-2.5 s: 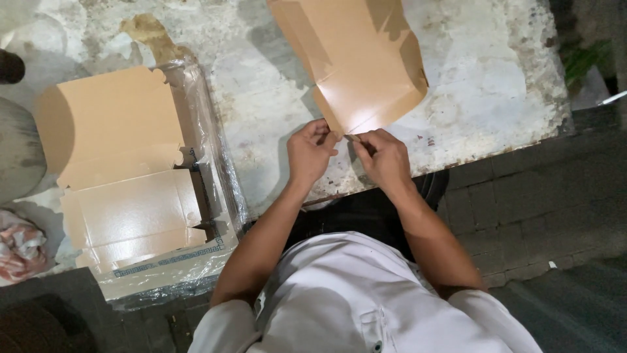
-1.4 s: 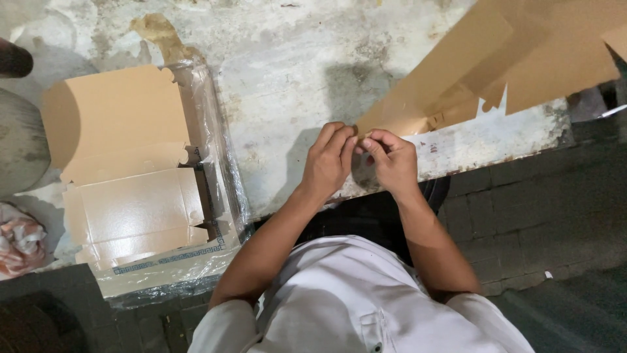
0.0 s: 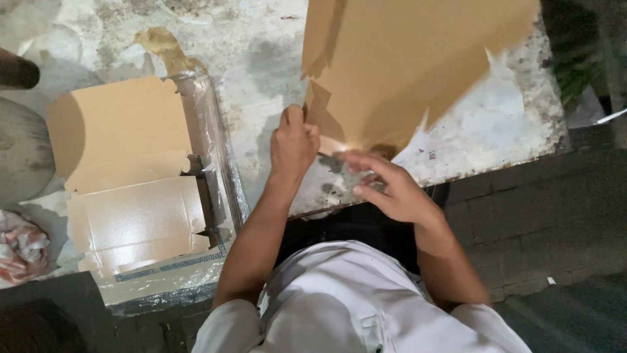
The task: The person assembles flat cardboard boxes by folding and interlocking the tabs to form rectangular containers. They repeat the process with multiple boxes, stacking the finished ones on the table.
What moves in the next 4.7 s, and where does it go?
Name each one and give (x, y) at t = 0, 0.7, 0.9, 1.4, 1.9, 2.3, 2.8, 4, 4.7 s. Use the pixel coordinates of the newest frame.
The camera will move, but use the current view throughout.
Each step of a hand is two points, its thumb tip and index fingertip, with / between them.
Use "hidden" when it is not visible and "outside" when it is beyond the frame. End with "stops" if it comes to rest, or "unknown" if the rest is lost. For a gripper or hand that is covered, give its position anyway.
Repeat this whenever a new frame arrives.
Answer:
brown cardboard folding box: (397, 64) (351, 99) (330, 98) (303, 113) (326, 121) (373, 108) (377, 112) (425, 121) (384, 140)
left hand: (302, 126)/(300, 126) (325, 123)/(318, 116) (379, 128)/(370, 118) (338, 124)/(330, 123) (348, 156)/(354, 151) (333, 136)/(333, 126) (352, 129)/(343, 114) (402, 157)/(415, 149) (379, 176)/(389, 160)
right hand: (351, 190)/(344, 156) (369, 136)/(397, 105) (357, 149)/(387, 113) (353, 146)/(365, 147) (364, 137)/(364, 112) (371, 144)/(369, 144) (369, 143)/(366, 139) (412, 142)/(405, 142) (387, 145)/(384, 144)

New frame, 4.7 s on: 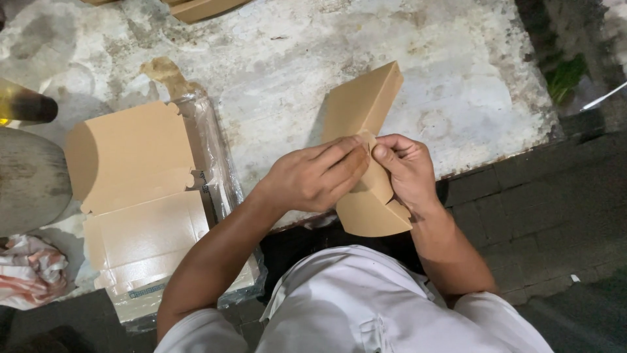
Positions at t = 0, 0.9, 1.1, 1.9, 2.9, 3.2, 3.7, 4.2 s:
brown cardboard folding box: (367, 142) (363, 151) (365, 154) (372, 132) (387, 120) (384, 119) (395, 150) (391, 148)
left hand: (358, 173)/(369, 158) (350, 177)/(363, 173) (355, 183)/(367, 175) (341, 140)/(344, 108) (351, 209)/(362, 168) (352, 204)/(349, 178) (340, 157)/(333, 163) (350, 159)/(331, 159)
right hand: (374, 148)/(371, 147) (359, 163)/(351, 150) (361, 164)/(357, 154) (354, 174)/(352, 154) (373, 159)/(373, 138) (371, 158)/(364, 141) (362, 168)/(369, 149) (368, 170)/(375, 151)

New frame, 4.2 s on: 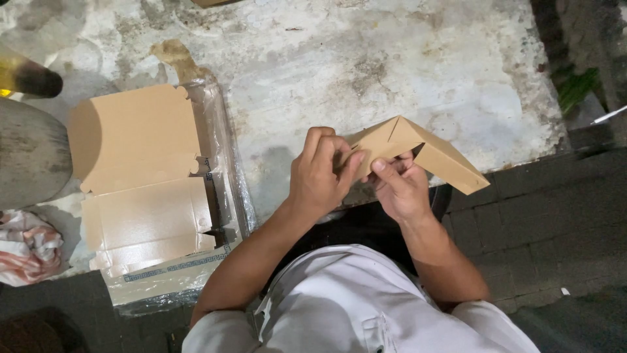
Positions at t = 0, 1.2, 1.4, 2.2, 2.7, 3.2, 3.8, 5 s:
brown cardboard folding box: (404, 145) (403, 149) (403, 142) (378, 105) (325, 70) (292, 50) (321, 72) (358, 127)
left hand: (363, 152)/(344, 151) (369, 155)/(363, 147) (364, 161)/(366, 133) (355, 157)/(353, 140) (299, 121)/(289, 112) (305, 140)/(300, 118) (302, 134)/(308, 135) (316, 134)/(326, 141)
right hand: (377, 166)/(385, 148) (374, 164)/(370, 147) (378, 157)/(380, 138) (355, 151)/(349, 140) (357, 165)/(399, 114) (349, 149)/(359, 123) (327, 127)/(320, 126) (344, 137)/(338, 136)

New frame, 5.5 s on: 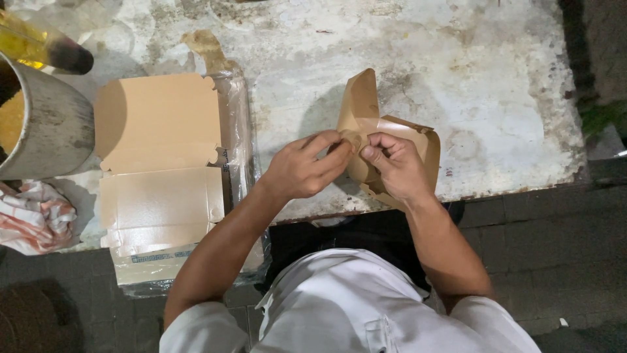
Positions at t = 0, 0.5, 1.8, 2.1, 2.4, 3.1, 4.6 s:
brown cardboard folding box: (380, 135) (383, 135) (374, 158) (346, 180) (349, 179) (345, 172) (321, 92)
left hand: (345, 147)/(348, 153) (345, 154)/(351, 158) (336, 151)/(341, 144) (301, 128)/(304, 110) (311, 144)/(314, 123) (308, 145)/(314, 137) (308, 141)/(311, 144)
right hand: (359, 144)/(359, 152) (360, 150)/(363, 137) (394, 141)/(407, 123) (373, 141)/(385, 86) (374, 130)/(368, 102) (370, 120)/(381, 121) (334, 153)/(326, 136)

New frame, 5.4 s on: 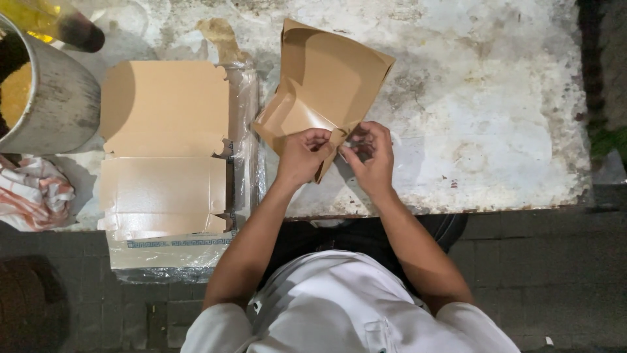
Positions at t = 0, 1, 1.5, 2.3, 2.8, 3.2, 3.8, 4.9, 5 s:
brown cardboard folding box: (321, 96) (305, 110) (303, 102) (312, 106) (310, 105) (304, 102) (307, 101) (351, 112) (347, 131)
left hand: (332, 146)/(333, 136) (336, 149)/(337, 151) (340, 146)/(342, 146) (340, 148)/(344, 150) (342, 148)/(343, 148) (340, 145)/(345, 145) (343, 147)/(349, 146) (319, 149)/(309, 147) (298, 136)/(253, 83)
right hand: (344, 146)/(363, 126) (349, 146)/(347, 140) (347, 144)/(357, 143) (355, 146)/(351, 138) (349, 145)/(361, 138) (351, 143)/(351, 139) (347, 144)/(353, 140) (376, 140)/(379, 122) (381, 142)/(379, 128)

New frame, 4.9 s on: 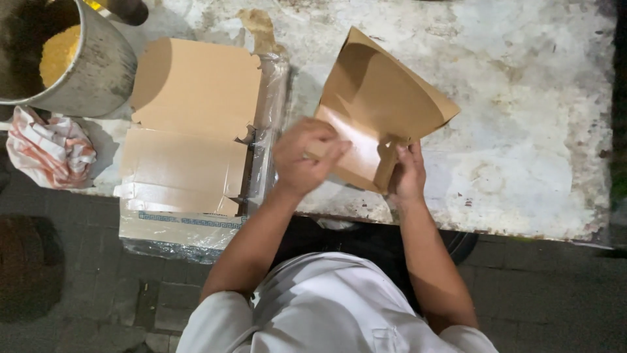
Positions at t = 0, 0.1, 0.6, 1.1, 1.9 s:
brown cardboard folding box: (377, 116) (369, 134) (356, 145) (349, 141) (350, 158)
left hand: (346, 143)/(336, 139) (329, 126)/(293, 68) (331, 104)/(330, 109) (324, 111)/(309, 100) (307, 141)/(321, 118)
right hand: (398, 146)/(403, 129) (401, 149)/(400, 136) (386, 147)/(395, 137) (394, 150)/(385, 146) (405, 165)/(410, 155)

